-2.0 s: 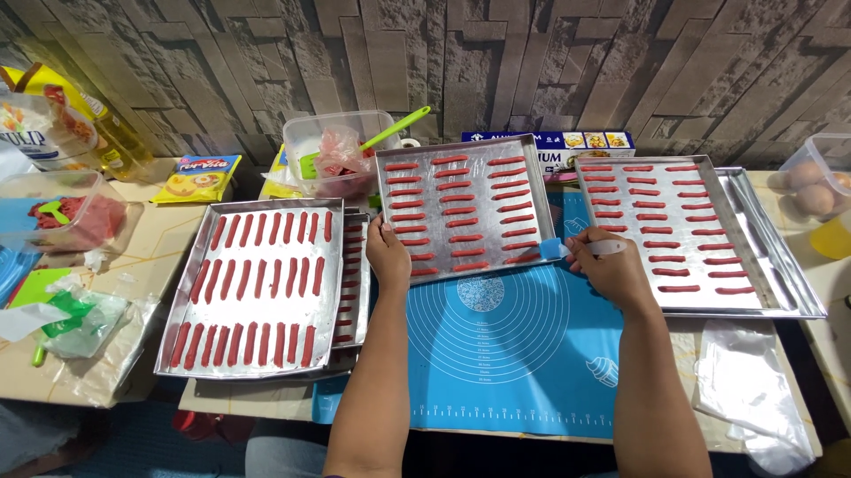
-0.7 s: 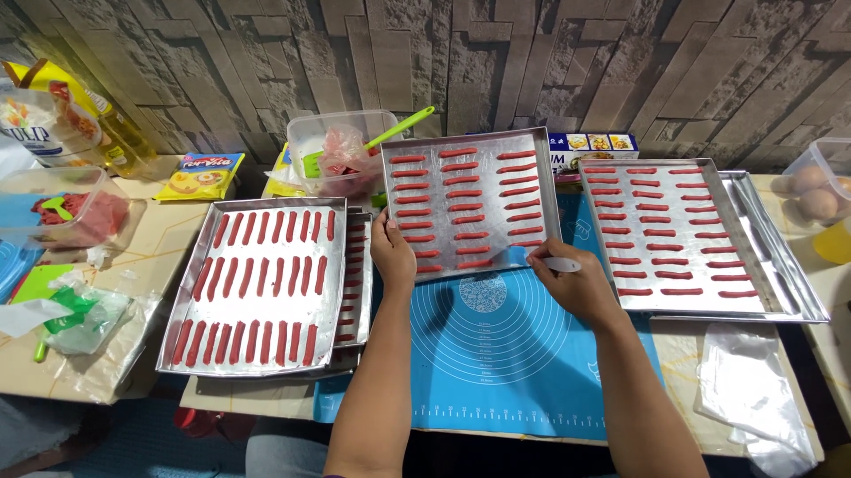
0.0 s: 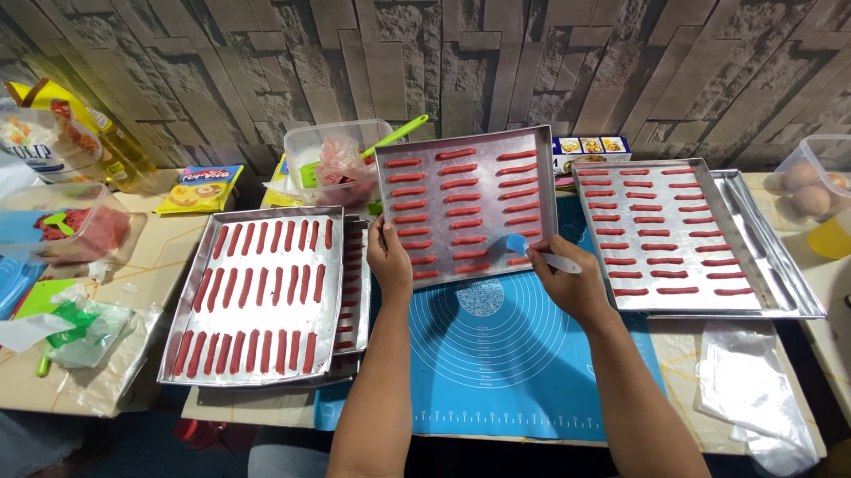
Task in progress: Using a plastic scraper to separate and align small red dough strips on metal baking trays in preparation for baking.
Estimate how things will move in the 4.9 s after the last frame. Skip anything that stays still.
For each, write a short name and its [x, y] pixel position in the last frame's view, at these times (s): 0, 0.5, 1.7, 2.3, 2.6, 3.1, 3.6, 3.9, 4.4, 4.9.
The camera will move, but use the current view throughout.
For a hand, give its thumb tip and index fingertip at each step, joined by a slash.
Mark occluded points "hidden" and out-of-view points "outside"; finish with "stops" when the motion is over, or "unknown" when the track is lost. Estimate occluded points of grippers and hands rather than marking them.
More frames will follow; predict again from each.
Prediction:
blue silicone brush with clear handle: [541, 255] [545, 250] [542, 239] [546, 248] [588, 229] [606, 223] [616, 215] stops
left hand: [386, 224]/[388, 214] [384, 223]/[390, 218] [382, 225]/[392, 226] stops
right hand: [525, 250]/[529, 252] [531, 242]/[533, 247] [538, 240]/[535, 233] [539, 240]/[536, 250] [586, 223]/[577, 222] [606, 220]/[595, 211] [632, 214]/[613, 205] stops

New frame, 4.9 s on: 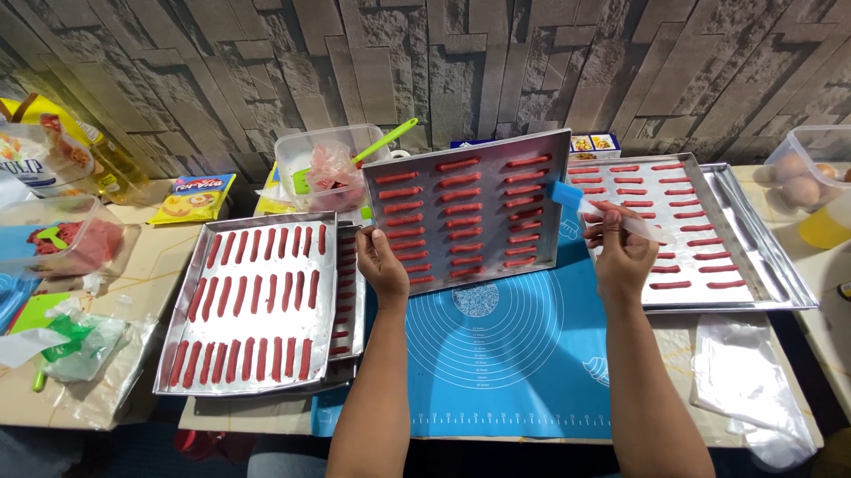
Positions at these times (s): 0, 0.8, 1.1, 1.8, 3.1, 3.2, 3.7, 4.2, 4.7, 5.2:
blue silicone brush with clear handle: [606, 215] [603, 216] [584, 227] [585, 225] [552, 236] [547, 218] [537, 181] [528, 184] [538, 177] [585, 166]
right hand: [616, 213]/[597, 204] [613, 216]/[598, 205] [583, 225]/[573, 212] [595, 227]/[579, 215] [549, 234]/[538, 223] [542, 215]/[532, 207] [531, 180]/[527, 182] [521, 181]/[521, 181] [537, 175]/[533, 173] [583, 160]/[575, 160]

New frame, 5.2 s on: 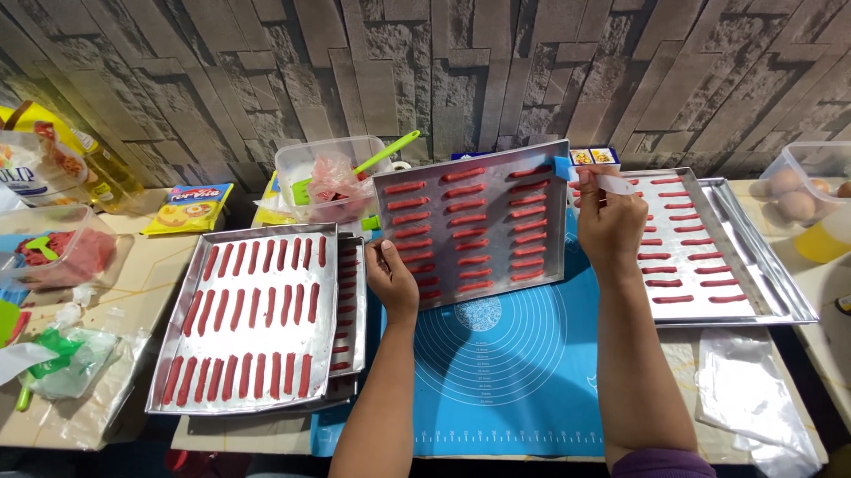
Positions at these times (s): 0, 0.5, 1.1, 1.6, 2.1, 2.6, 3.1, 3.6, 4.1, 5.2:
metal baking tray with red dough strips: [471, 224] [471, 224] [470, 224] [471, 224] [470, 223] [470, 224] [471, 225] [471, 224] [469, 224] [430, 182]
blue silicone brush with clear handle: [593, 178] [613, 175] [609, 174] [611, 173] [604, 179] [607, 178] [605, 179] [605, 180] [594, 182] [624, 224]
left hand: [383, 243]/[395, 246] [383, 244]/[394, 247] [382, 245]/[393, 247] [381, 244]/[393, 248] [381, 244]/[394, 247] [382, 244]/[393, 247] [383, 246]/[393, 246] [384, 246]/[394, 247] [382, 244]/[395, 246] [349, 252]/[357, 248]
right hand: [591, 172]/[583, 172] [615, 167]/[595, 171] [620, 164]/[596, 170] [618, 165]/[597, 168] [614, 169]/[592, 176] [614, 169]/[594, 174] [616, 169]/[593, 177] [610, 171]/[591, 178] [600, 175]/[581, 180] [637, 221]/[618, 215]

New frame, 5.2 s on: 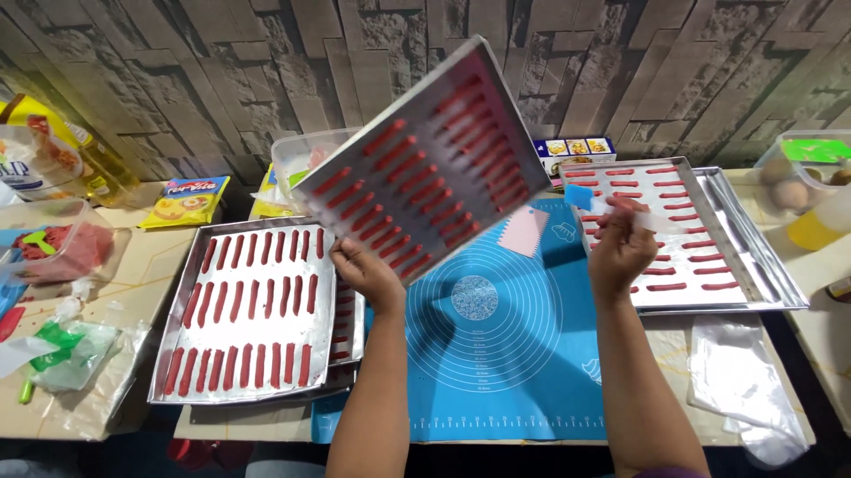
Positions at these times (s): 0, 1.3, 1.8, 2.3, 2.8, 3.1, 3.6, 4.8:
metal baking tray with red dough strips: [425, 173] [423, 182] [425, 187] [441, 195] stops
blue silicone brush with clear handle: [617, 212] [476, 264] [476, 264] [476, 264] [476, 264] hidden hidden hidden
pink serrated plastic scraper: [523, 230] [511, 248] [519, 245] [495, 228] [491, 234] [488, 235] [492, 231] [462, 254]
left hand: [345, 243]/[353, 240] [356, 240]/[360, 235] [360, 239]/[363, 234] [376, 235]/[378, 232] stops
right hand: [630, 210]/[611, 204] [498, 273]/[529, 218] [526, 238]/[530, 226] [504, 236]/[511, 232] [498, 240]/[508, 229] [495, 242]/[503, 230] [504, 238]/[511, 229] [466, 260]/[472, 255]

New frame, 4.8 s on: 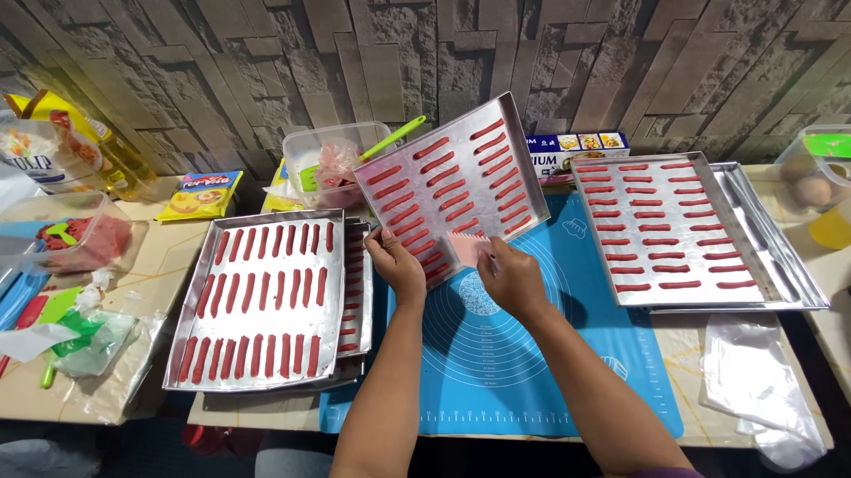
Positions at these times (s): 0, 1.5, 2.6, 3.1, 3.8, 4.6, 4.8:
metal baking tray with red dough strips: [451, 190] [451, 189] [488, 200] [489, 202] [496, 202] stops
pink serrated plastic scraper: [469, 248] [473, 246] [529, 209] [522, 214] [493, 227] [553, 198] [558, 178]
left hand: [385, 230]/[388, 227] [385, 230]/[388, 227] [408, 232]/[416, 217] [408, 233]/[417, 218] [412, 235]/[422, 220] [409, 236]/[426, 232] [408, 234]/[425, 231]
right hand: [473, 255]/[480, 250] [480, 251]/[485, 245] [538, 218]/[540, 222] [528, 221]/[530, 226] [495, 236]/[502, 241] [570, 206]/[562, 226] [567, 179]/[569, 205]

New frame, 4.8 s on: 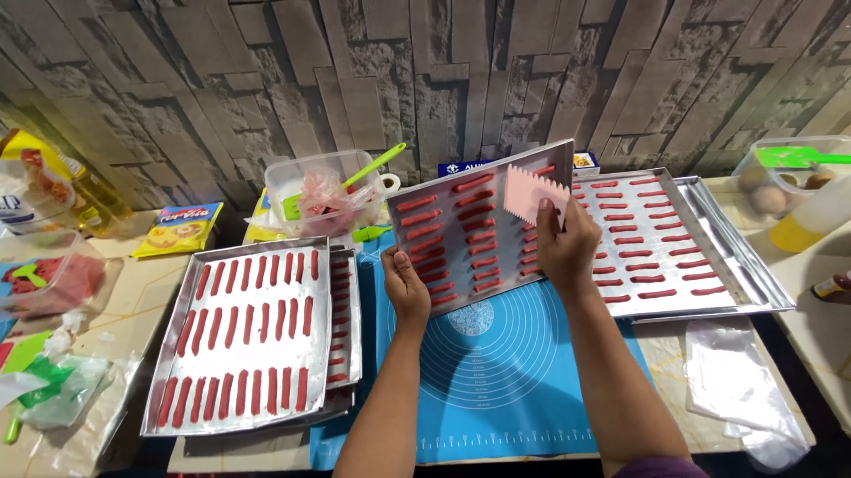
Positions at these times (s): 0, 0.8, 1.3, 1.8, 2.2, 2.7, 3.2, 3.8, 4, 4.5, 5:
metal baking tray with red dough strips: [480, 227] [476, 226] [477, 228] [480, 227] [480, 228] [482, 229] [453, 215] [440, 209] [441, 209] [444, 208] [468, 212]
pink serrated plastic scraper: [533, 197] [508, 192] [508, 195] [509, 195] [466, 214] [475, 213] [458, 267] [447, 277] [452, 268] [447, 275] [461, 260]
left hand: [393, 257]/[409, 253] [395, 255]/[411, 247] [395, 257]/[410, 248] [398, 257]/[415, 251] [397, 258]/[415, 252] [398, 257]/[415, 251] [380, 252]/[393, 248] [372, 247]/[386, 241] [371, 249]/[385, 241] [374, 250]/[389, 243] [399, 255]/[412, 246]
right hand: [542, 197]/[546, 221] [507, 200]/[518, 192] [508, 203]/[517, 195] [512, 201]/[523, 195] [471, 227]/[481, 218] [478, 223]/[488, 217] [464, 278]/[469, 267] [447, 287]/[449, 275] [460, 279]/[464, 266] [449, 286]/[450, 276] [463, 273]/[472, 271]

